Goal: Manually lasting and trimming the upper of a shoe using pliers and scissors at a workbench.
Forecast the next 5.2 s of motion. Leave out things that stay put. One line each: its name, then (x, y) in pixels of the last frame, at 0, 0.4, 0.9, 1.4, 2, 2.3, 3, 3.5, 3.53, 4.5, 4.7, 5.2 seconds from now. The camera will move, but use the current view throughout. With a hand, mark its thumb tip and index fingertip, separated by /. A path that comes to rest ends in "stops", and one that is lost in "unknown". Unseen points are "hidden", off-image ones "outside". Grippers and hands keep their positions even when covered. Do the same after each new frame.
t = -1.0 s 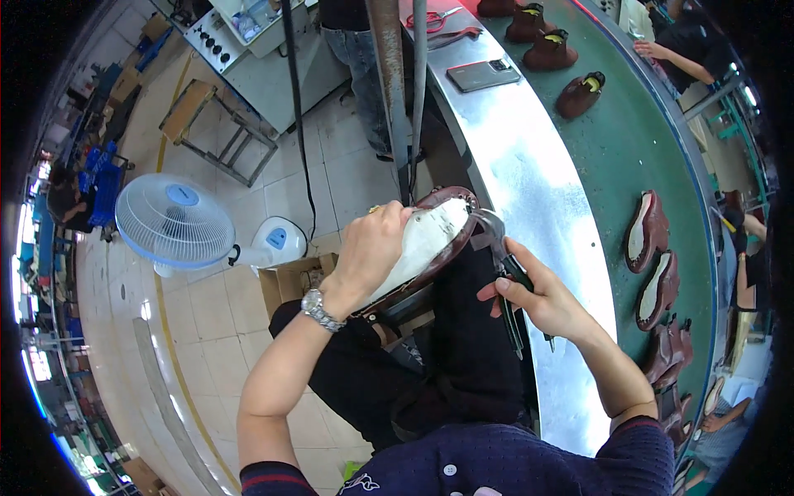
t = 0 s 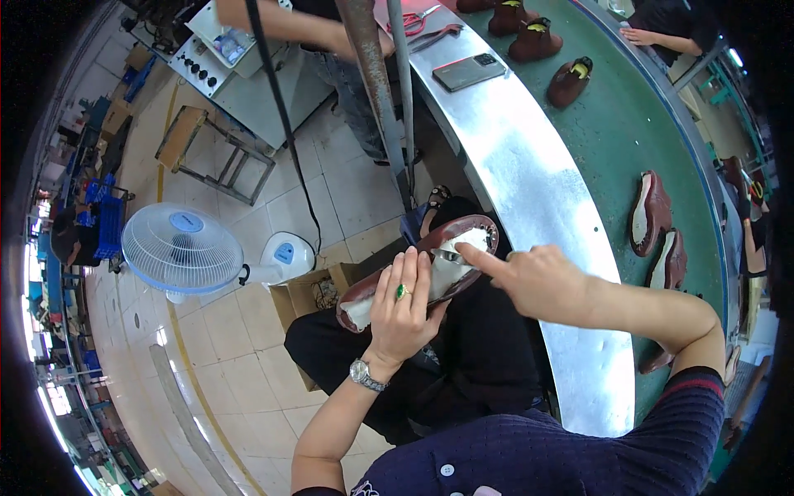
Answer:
brown leather boot on a last: (422, 273) (402, 270) (405, 268) (411, 263) (408, 262) (407, 259) (406, 260) (370, 352) (366, 352) (398, 360) stops
metal lasting pliers: (469, 259) (459, 230) (464, 231) (446, 244) (429, 237) (417, 249) (391, 275) (412, 336) (409, 338) (406, 391) (419, 390) (325, 397)
left hand: (438, 298)/(419, 252) (438, 288)/(416, 250) (439, 285)/(419, 248) (442, 283)/(420, 253) (410, 298)/(388, 255) (413, 291)/(391, 264) (379, 312)/(351, 276) (363, 371)/(322, 320) (356, 368)/(321, 325) (392, 393)/(377, 375) (365, 379)/(378, 342) (379, 356)/(372, 315)
right hand: (498, 286)/(470, 237) (467, 262)/(448, 201) (475, 251)/(460, 196) (465, 266)/(442, 216) (445, 267)/(424, 200) (435, 279)/(404, 222) (417, 296)/(384, 247) (426, 375)/(417, 326) (423, 377)/(414, 329) (445, 398)/(388, 379) (450, 398)/(397, 380) (358, 392)/(285, 392)

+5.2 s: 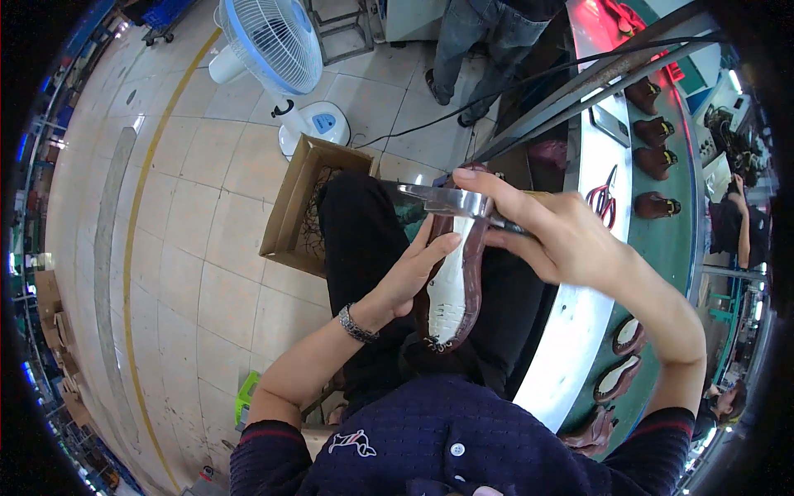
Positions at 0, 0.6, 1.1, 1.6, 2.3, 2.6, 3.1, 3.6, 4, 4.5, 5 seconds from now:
brown leather boot on a last: (452, 263) (447, 260) (446, 256) (455, 254) (453, 254) (456, 258) (450, 251) (445, 247) (458, 258) (473, 276) (486, 302)
metal lasting pliers: (478, 213) (461, 231) (475, 276) (463, 298) (434, 305) (458, 327) (449, 298) (450, 291) (563, 208) (547, 306) (520, 351)
left hand: (458, 238)/(450, 206) (456, 252)/(449, 214) (413, 258)/(433, 236) (432, 265)/(438, 240) (448, 329)/(442, 273) (456, 332)/(450, 276) (457, 338)/(452, 288) (450, 350)/(452, 292) (477, 276)/(453, 223) (457, 336)/(455, 224) (504, 289)/(481, 256)
right hand: (493, 237)/(463, 170) (475, 250)/(453, 189) (521, 292)/(472, 257) (518, 281)/(456, 282) (485, 315)/(433, 281) (488, 337)/(430, 314) (487, 314)/(448, 275) (485, 306)/(451, 266) (548, 227)/(568, 181) (546, 302)/(533, 292) (518, 339)/(503, 364)

